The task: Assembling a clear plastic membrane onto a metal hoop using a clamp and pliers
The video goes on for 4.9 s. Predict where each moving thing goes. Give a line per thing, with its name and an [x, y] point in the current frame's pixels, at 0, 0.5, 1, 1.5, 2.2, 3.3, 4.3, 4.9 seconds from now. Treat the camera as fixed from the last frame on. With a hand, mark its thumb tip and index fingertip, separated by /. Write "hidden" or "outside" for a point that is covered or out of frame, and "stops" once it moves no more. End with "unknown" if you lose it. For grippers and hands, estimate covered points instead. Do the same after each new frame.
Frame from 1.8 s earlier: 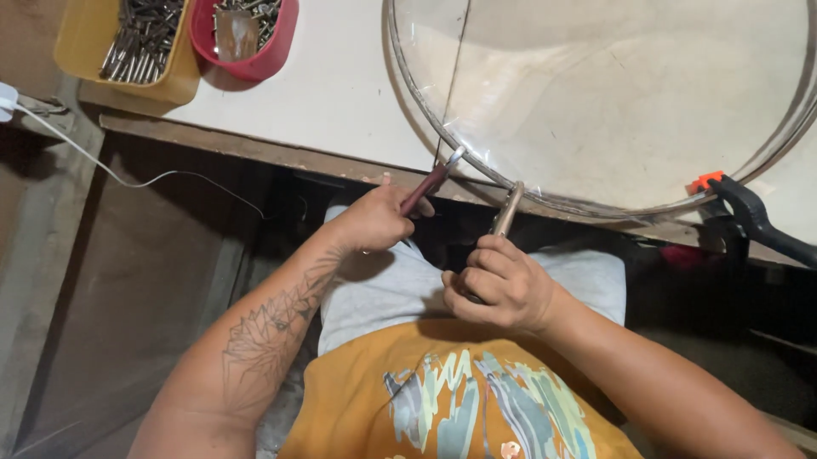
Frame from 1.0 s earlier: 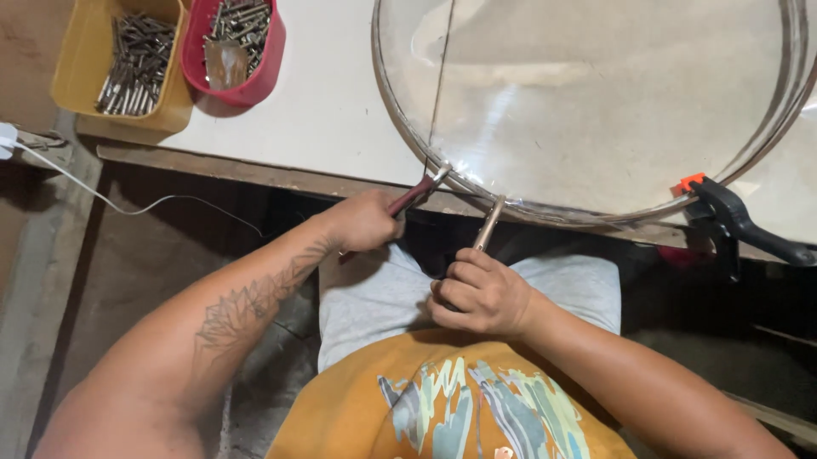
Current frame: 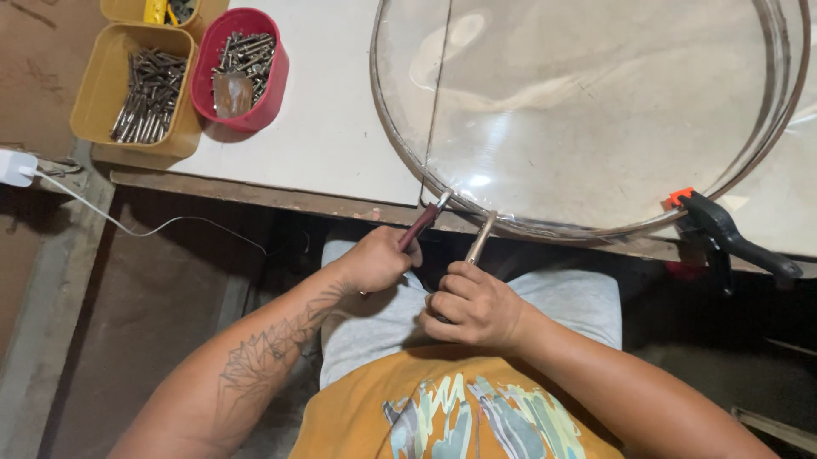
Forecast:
red-handled pliers: [419, 227] [423, 227] [431, 231] [430, 232] [436, 237] [417, 223] [427, 239] [424, 226]
silver locking pliers: [471, 260] [471, 257] [469, 255] [466, 258] [466, 260] [494, 259] [543, 315] [531, 291]
left hand: [410, 263]/[421, 262] [416, 264]/[420, 261] [422, 267]/[430, 263] [426, 262]/[421, 268] [429, 275]/[433, 275] [400, 258]/[424, 247] [414, 271]/[444, 248] [403, 259]/[433, 246]
right hand: [419, 312]/[424, 317] [417, 309]/[423, 312] [419, 305]/[423, 308] [417, 304]/[423, 308] [417, 309]/[420, 310] [442, 303]/[447, 318] [479, 374]/[526, 398] [466, 339]/[489, 371]

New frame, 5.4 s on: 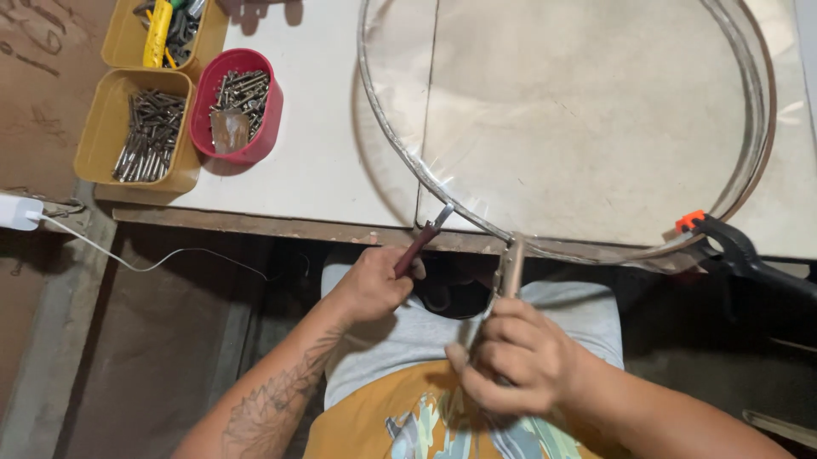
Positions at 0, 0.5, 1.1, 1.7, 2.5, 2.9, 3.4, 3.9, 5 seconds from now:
metal hoop with clear plastic membrane and attached clamp: [566, 102] [590, 91] [597, 85] [599, 80] [600, 79] [607, 81] [609, 82] [610, 102] [606, 83]
red-handled pliers: [419, 244] [413, 237] [418, 231] [423, 225] [416, 228] [424, 231] [429, 232] [443, 242] [377, 195]
silver locking pliers: [506, 301] [480, 260] [485, 253] [488, 253] [495, 258] [507, 265] [524, 273] [563, 314] [488, 261]
left hand: [401, 281]/[418, 281] [415, 270]/[414, 273] [423, 266]/[423, 269] [427, 261]/[424, 260] [424, 259]/[427, 255] [429, 262]/[428, 263] [427, 268]/[423, 271] [422, 273]/[451, 261] [363, 228]/[359, 219]
right hand: [447, 343]/[466, 367] [432, 299]/[438, 312] [438, 292]/[443, 303] [440, 292]/[445, 303] [448, 297]/[455, 308] [461, 303]/[469, 319] [478, 319]/[480, 335] [503, 367]/[529, 390] [437, 311]/[420, 313]

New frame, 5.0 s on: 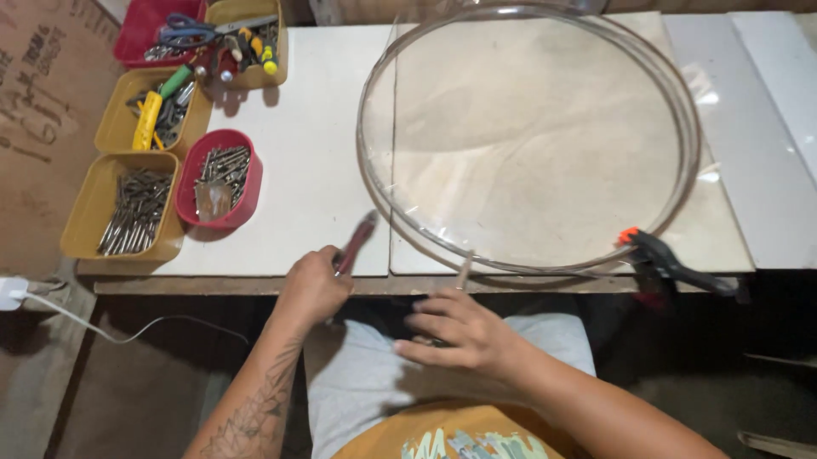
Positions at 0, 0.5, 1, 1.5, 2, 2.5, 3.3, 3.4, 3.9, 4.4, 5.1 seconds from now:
red-handled pliers: [354, 246] [337, 230] stops
silver locking pliers: [454, 293] [431, 284] [429, 290] [436, 300] [424, 300] [401, 294] [419, 295] [419, 295] [409, 294] [405, 295] [408, 281]
left hand: [342, 278]/[339, 269] [402, 285]/[411, 287] [429, 299]/[433, 302] [443, 326]/[443, 305] [425, 324]/[434, 299] [407, 336]/[408, 294] [431, 342]/[429, 301] [430, 337]/[431, 301] [424, 312]/[419, 304] [417, 302]/[414, 303] [418, 301]/[416, 290]
right hand: [414, 345]/[398, 347] [402, 335]/[371, 334] [423, 361]/[424, 321] [505, 267]/[494, 276] [511, 250]/[491, 270] [515, 263]/[501, 274] [502, 260]/[502, 254] [501, 264]/[504, 261] [494, 264]/[492, 261] [494, 266]/[507, 277] [500, 251]/[491, 258]

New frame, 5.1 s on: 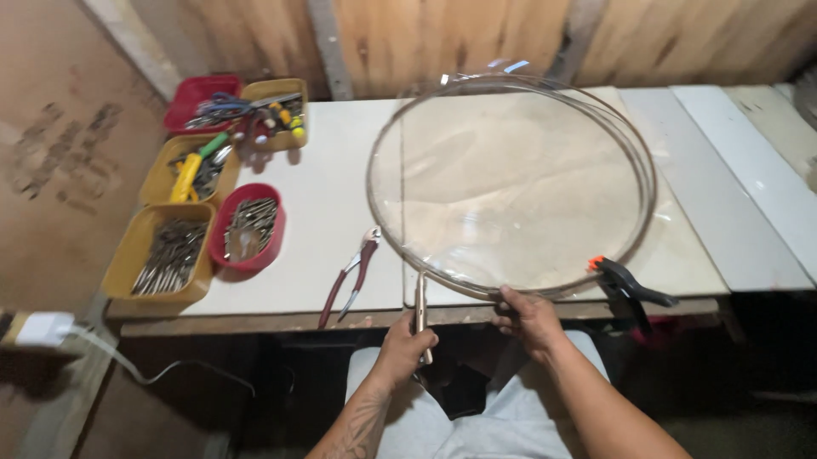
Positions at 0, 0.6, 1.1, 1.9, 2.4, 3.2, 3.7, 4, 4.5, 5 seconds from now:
metal hoop with clear plastic membrane and attached clamp: [511, 186] [509, 188] [509, 187] [514, 187] [515, 187] [516, 183] [519, 180] [518, 177] stops
silver locking pliers: [421, 317] [422, 315] [421, 313] [423, 312] [423, 315] [425, 318] [452, 334] [462, 330] [468, 328] [465, 323]
left hand: [433, 336]/[429, 327] [440, 329]/[430, 325] [432, 330]/[432, 326] [444, 328]/[436, 327] [433, 329]/[433, 328] [441, 343]/[434, 329] [464, 381]/[464, 333] [472, 377]/[470, 316] [471, 374]/[472, 314] [468, 359]/[482, 326]
right hand: [504, 288]/[496, 295] [501, 290]/[497, 297] [501, 292]/[499, 300] [503, 286]/[500, 296] [504, 287]/[499, 297] [492, 294]/[499, 304] [490, 279]/[503, 285] stops

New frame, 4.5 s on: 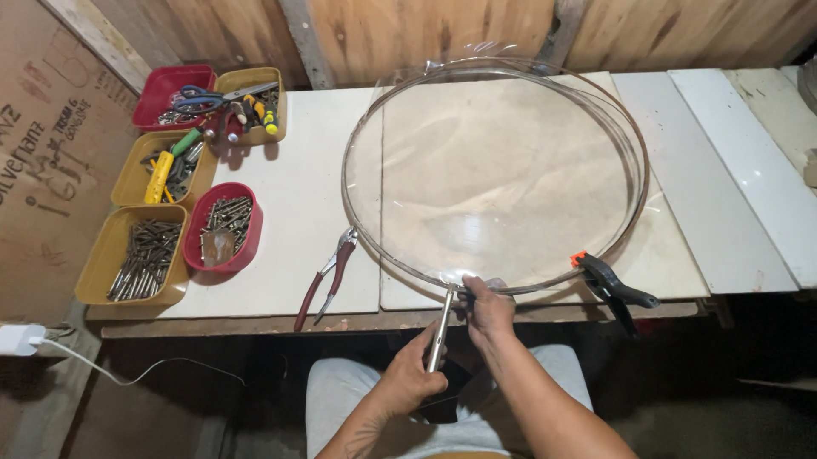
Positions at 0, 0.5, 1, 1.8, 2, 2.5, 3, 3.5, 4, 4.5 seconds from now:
left hand: [441, 381]/[446, 318] [435, 368]/[453, 333] [436, 361]/[445, 346] [447, 351]/[442, 359] [449, 352]/[445, 359] [448, 347]/[442, 354] [446, 346]/[435, 359] [431, 334]/[428, 343] [417, 331]/[423, 334] [384, 351]/[389, 356]
right hand: [462, 275]/[480, 288] [464, 276]/[475, 286] [464, 277]/[476, 285] [463, 276]/[475, 291] [462, 278]/[474, 289] [465, 279]/[467, 293] [413, 401]/[399, 380] [406, 379]/[388, 364] [410, 376]/[387, 370] [412, 381]/[408, 348]

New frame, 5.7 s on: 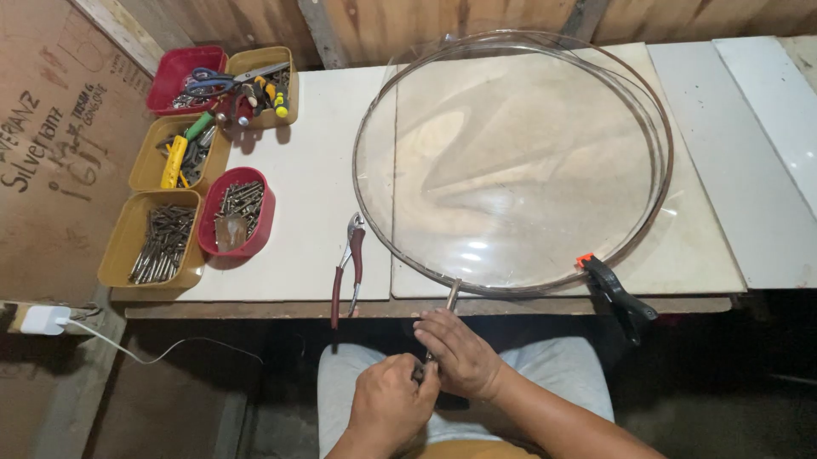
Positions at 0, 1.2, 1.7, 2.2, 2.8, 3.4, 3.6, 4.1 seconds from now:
metal hoop with clear plastic membrane and attached clamp: [512, 163] [513, 164] [514, 163] [511, 162] [507, 168] [508, 183] stops
red-handled pliers: [349, 265] [349, 265] [349, 265] [352, 254] [361, 335] [392, 332] stops
silver locking pliers: [443, 324] [445, 324] [443, 327] [438, 323] [422, 329] [438, 355] stops
left hand: [433, 368]/[414, 382] [434, 366]/[412, 371] [411, 358]/[400, 358] [377, 275]/[347, 252] [381, 336]/[370, 354] [402, 363]/[422, 331] [397, 355]/[420, 323] [394, 338]/[399, 334]
right hand: [429, 359]/[418, 336] [427, 354]/[424, 347] [423, 352]/[427, 349] [421, 347]/[424, 344] [398, 347]/[405, 354] [406, 386]/[427, 392] [396, 386]/[431, 395] [400, 387]/[426, 392]

